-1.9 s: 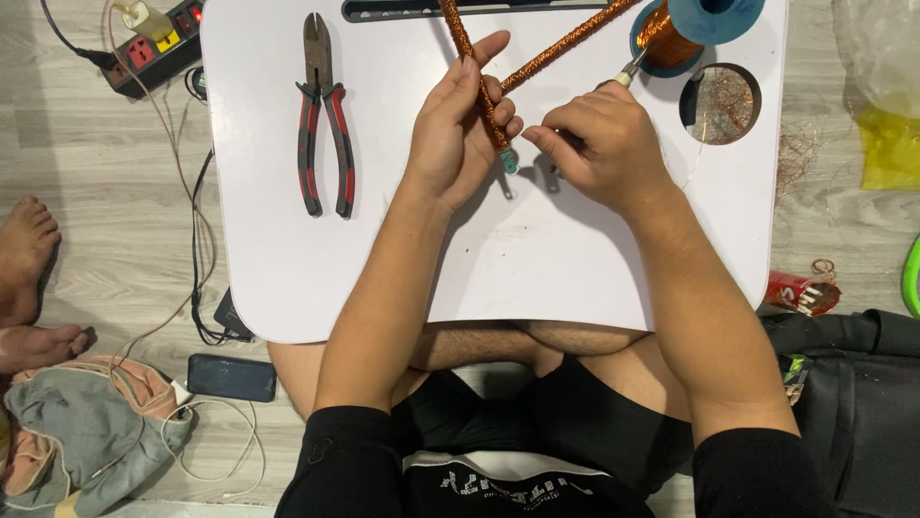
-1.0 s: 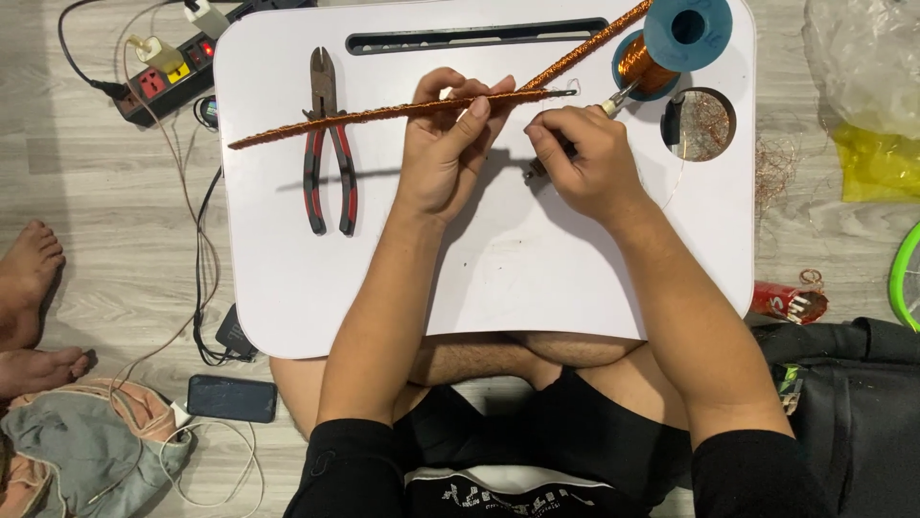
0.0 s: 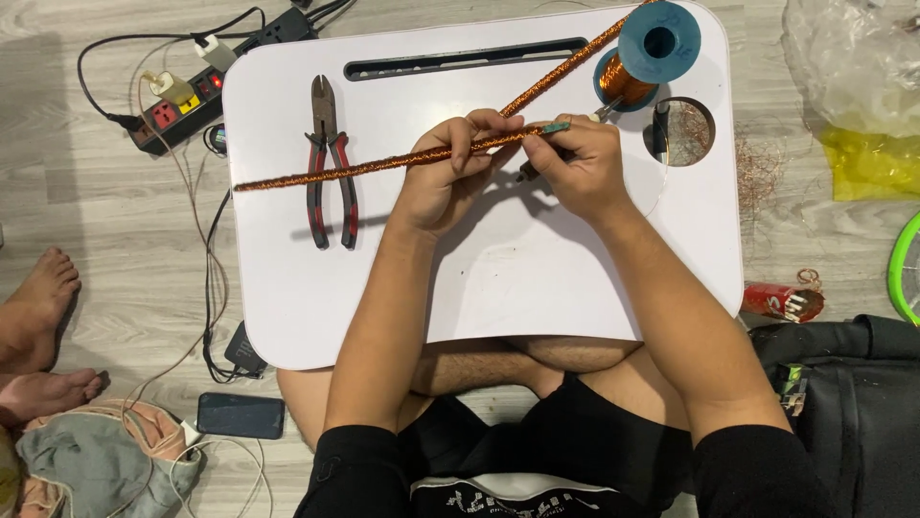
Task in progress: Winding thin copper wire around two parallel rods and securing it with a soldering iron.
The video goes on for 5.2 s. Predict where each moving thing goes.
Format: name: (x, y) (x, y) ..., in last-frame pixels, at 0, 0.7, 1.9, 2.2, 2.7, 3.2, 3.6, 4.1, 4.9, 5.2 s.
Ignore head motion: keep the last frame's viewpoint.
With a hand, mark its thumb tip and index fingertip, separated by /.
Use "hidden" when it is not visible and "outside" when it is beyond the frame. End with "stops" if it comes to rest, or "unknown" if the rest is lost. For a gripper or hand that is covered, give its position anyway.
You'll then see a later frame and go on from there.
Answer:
copper-wound rod with green tip: (402, 160) (410, 145) (415, 132) (415, 140) (415, 125) (408, 101) (384, 129) (403, 176) (413, 158) (395, 129)
soldering iron with brass end: (589, 124) (572, 138) (533, 153) (512, 153) (513, 144) (503, 145) (508, 152) stops
left hand: (490, 161)/(456, 166) (470, 133)/(456, 109) (472, 135)/(424, 63) (469, 134)/(435, 74) (467, 117)/(462, 106) (449, 118)/(441, 83) (458, 130)/(438, 134) (491, 158)/(471, 181) (484, 126)/(468, 119) (470, 120)/(450, 101)
right hand: (523, 142)/(525, 155) (517, 142)/(516, 150) (524, 140)/(521, 136) (526, 136)/(525, 132) (525, 129)/(521, 123) (515, 141)/(511, 120) (519, 144)/(537, 77) (535, 113)/(521, 116) (557, 102)/(568, 60) (541, 103)/(522, 110)

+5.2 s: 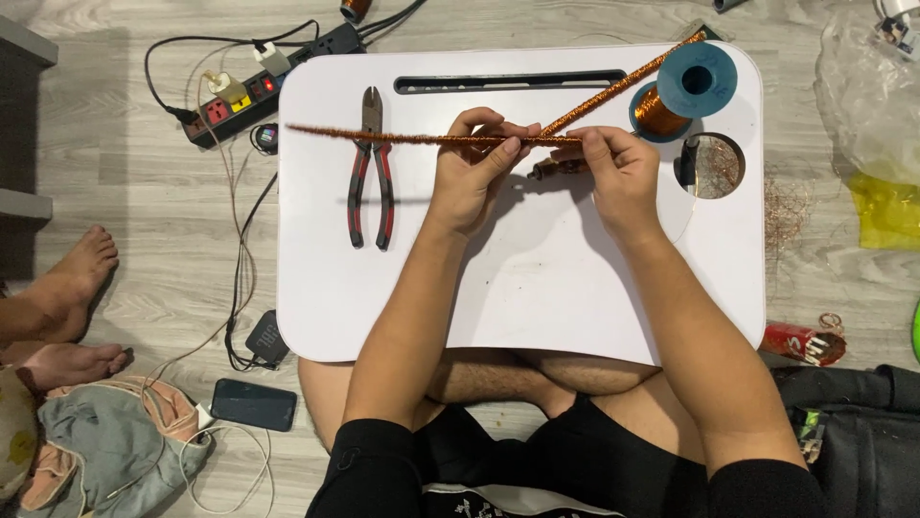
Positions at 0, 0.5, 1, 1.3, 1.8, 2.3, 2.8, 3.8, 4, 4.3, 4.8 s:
copper-wound rod with green tip: (443, 140) (451, 131) (452, 118) (466, 110) (470, 110) (478, 114) (483, 115) (485, 87) (494, 72) (501, 79) (504, 86)
left hand: (515, 138)/(497, 119) (490, 126)/(487, 106) (487, 128)/(481, 99) (485, 128)/(486, 109) (485, 126)/(486, 100) (486, 132)/(497, 98) (509, 139)/(515, 114) (313, 320)/(280, 288) (289, 413)/(270, 391) (373, 441)/(328, 423) (357, 428)/(319, 407)
right hand: (583, 128)/(563, 133) (577, 142)/(567, 131) (586, 149)/(562, 136) (567, 174)/(546, 162) (549, 184)/(545, 181) (540, 186)/(541, 183) (531, 203)/(533, 178) (567, 165)/(553, 172) (569, 161)/(558, 165) stops

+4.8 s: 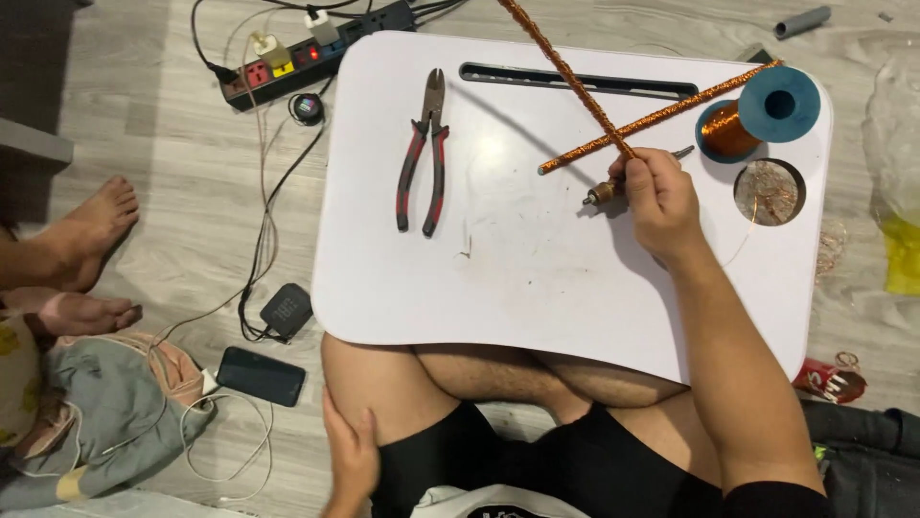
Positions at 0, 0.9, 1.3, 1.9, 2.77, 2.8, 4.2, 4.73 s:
copper-wound rod with green tip: (569, 78) (566, 108) (559, 116) (585, 124) (572, 115) (570, 115) (544, 99) (568, 117)
soldering iron with brass end: (611, 190) (611, 190) (611, 190) (623, 194) (604, 190) (603, 190) (631, 169) (625, 177)
left hand: (368, 415)/(329, 390) (616, 172)/(580, 138) (588, 153)/(601, 147) (586, 147)/(586, 103) (601, 161)/(586, 118) (601, 162)/(584, 118) (551, 126)/(576, 150) (562, 135)/(582, 119)
right hand: (631, 166)/(615, 166) (612, 180)/(603, 173) (605, 183)/(599, 154) (597, 197)/(594, 181) (605, 180)/(598, 161) (606, 180)/(599, 160) (650, 162)/(640, 140) (635, 158)/(607, 163)

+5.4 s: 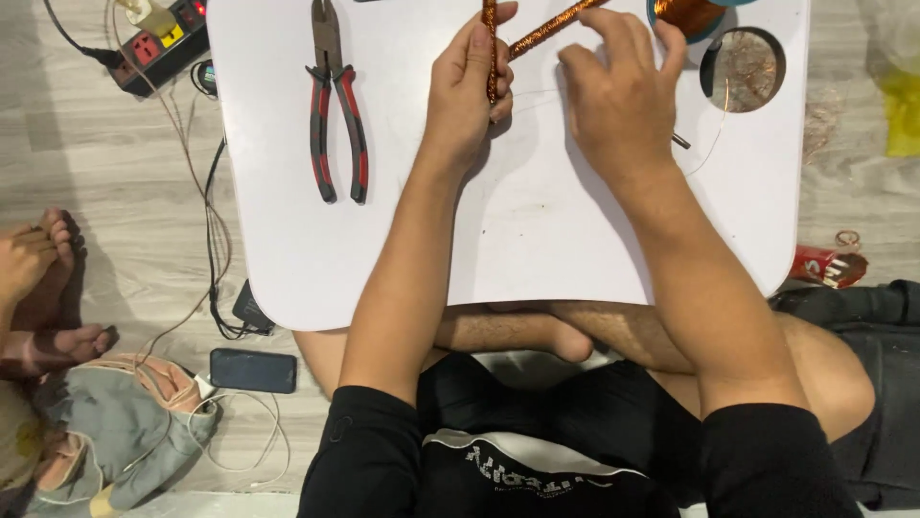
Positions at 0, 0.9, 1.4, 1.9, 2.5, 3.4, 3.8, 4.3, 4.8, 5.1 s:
copper-wound rod with green tip: (490, 29) (490, 30) (497, 62) (493, 65) (502, 52) (515, 30) (501, 26) (497, 59) (495, 58) (494, 86)
soldering iron with brass end: (632, 108) (582, 85) (581, 81) (581, 81) (575, 84) (577, 74) (576, 76) (571, 89) stops
left hand: (481, 29)/(516, 6) (485, 29)/(500, 61) (479, 36)/(507, 47) (480, 31)/(519, 29) (492, 40)/(507, 49) (511, 39)/(532, 27) (510, 35)/(538, 9) (488, 42)/(513, 48) (485, 41)/(503, 58) (475, 33)/(497, 24)
right hand: (568, 58)/(566, 59) (526, 92)/(559, 101) (533, 88)/(561, 103) (534, 87)/(558, 100) (533, 88)/(555, 101) (535, 85)/(561, 95) (536, 87)/(562, 97) (530, 96)/(555, 105) (529, 96)/(554, 108) (527, 97)/(552, 116)

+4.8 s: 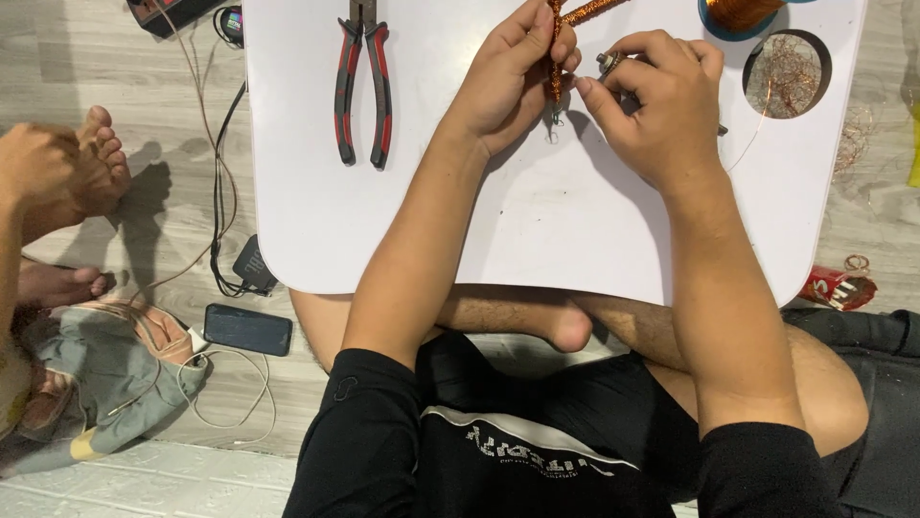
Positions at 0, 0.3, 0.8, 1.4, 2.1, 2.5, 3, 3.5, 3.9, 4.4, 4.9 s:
copper-wound rod with green tip: (555, 36) (547, 67) (540, 64) (553, 30) (555, 7) (561, 5) (567, 10) outside (553, 14) (556, 1) (559, 0)
soldering iron with brass end: (624, 81) (622, 82) (617, 91) (621, 87) (613, 86) (617, 86) (616, 86) (605, 79) stops
left hand: (547, 16)/(563, 37) (536, 6)/outside outside (543, 3)/(574, 7) outside (552, 3)/outside (553, 0)/outside outside outside (572, 12)/outside (553, 3)/outside
right hand: (579, 83)/(603, 100) (577, 84)/(600, 108) (573, 97)/(596, 116) (574, 95)/(602, 117) (567, 106)/(594, 116) (568, 104)/(587, 101) (564, 111)/(589, 112) (570, 106)/(580, 101) (573, 106)/(581, 101) (569, 111)/(573, 102) (568, 110)/(569, 103)

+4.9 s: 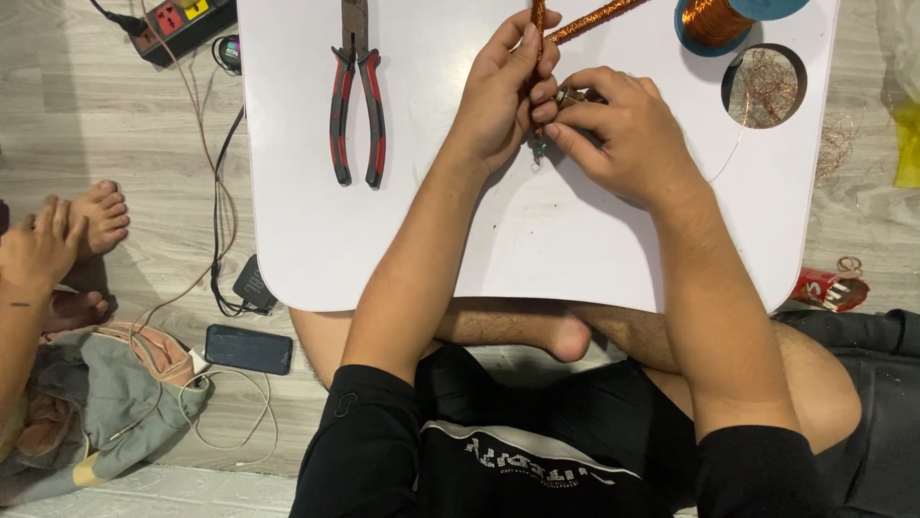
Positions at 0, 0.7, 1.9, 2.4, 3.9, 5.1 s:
copper-wound rod with green tip: (538, 29) (502, 25) (536, 9) (523, 17) outside (522, 15)
soldering iron with brass end: (584, 101) (574, 102) (594, 115) (582, 110) (595, 96) (600, 116)
left hand: (533, 32)/(557, 17) (503, 15)/(520, 35) (548, 31)/(567, 7) (510, 17)/(545, 7) (534, 11)/outside (515, 17)/outside
right hand: (551, 129)/(552, 122) (551, 133)/(551, 119) (551, 127)/(571, 122) (550, 131)/(558, 126) (558, 117)/(561, 109) (570, 120)/(569, 92)

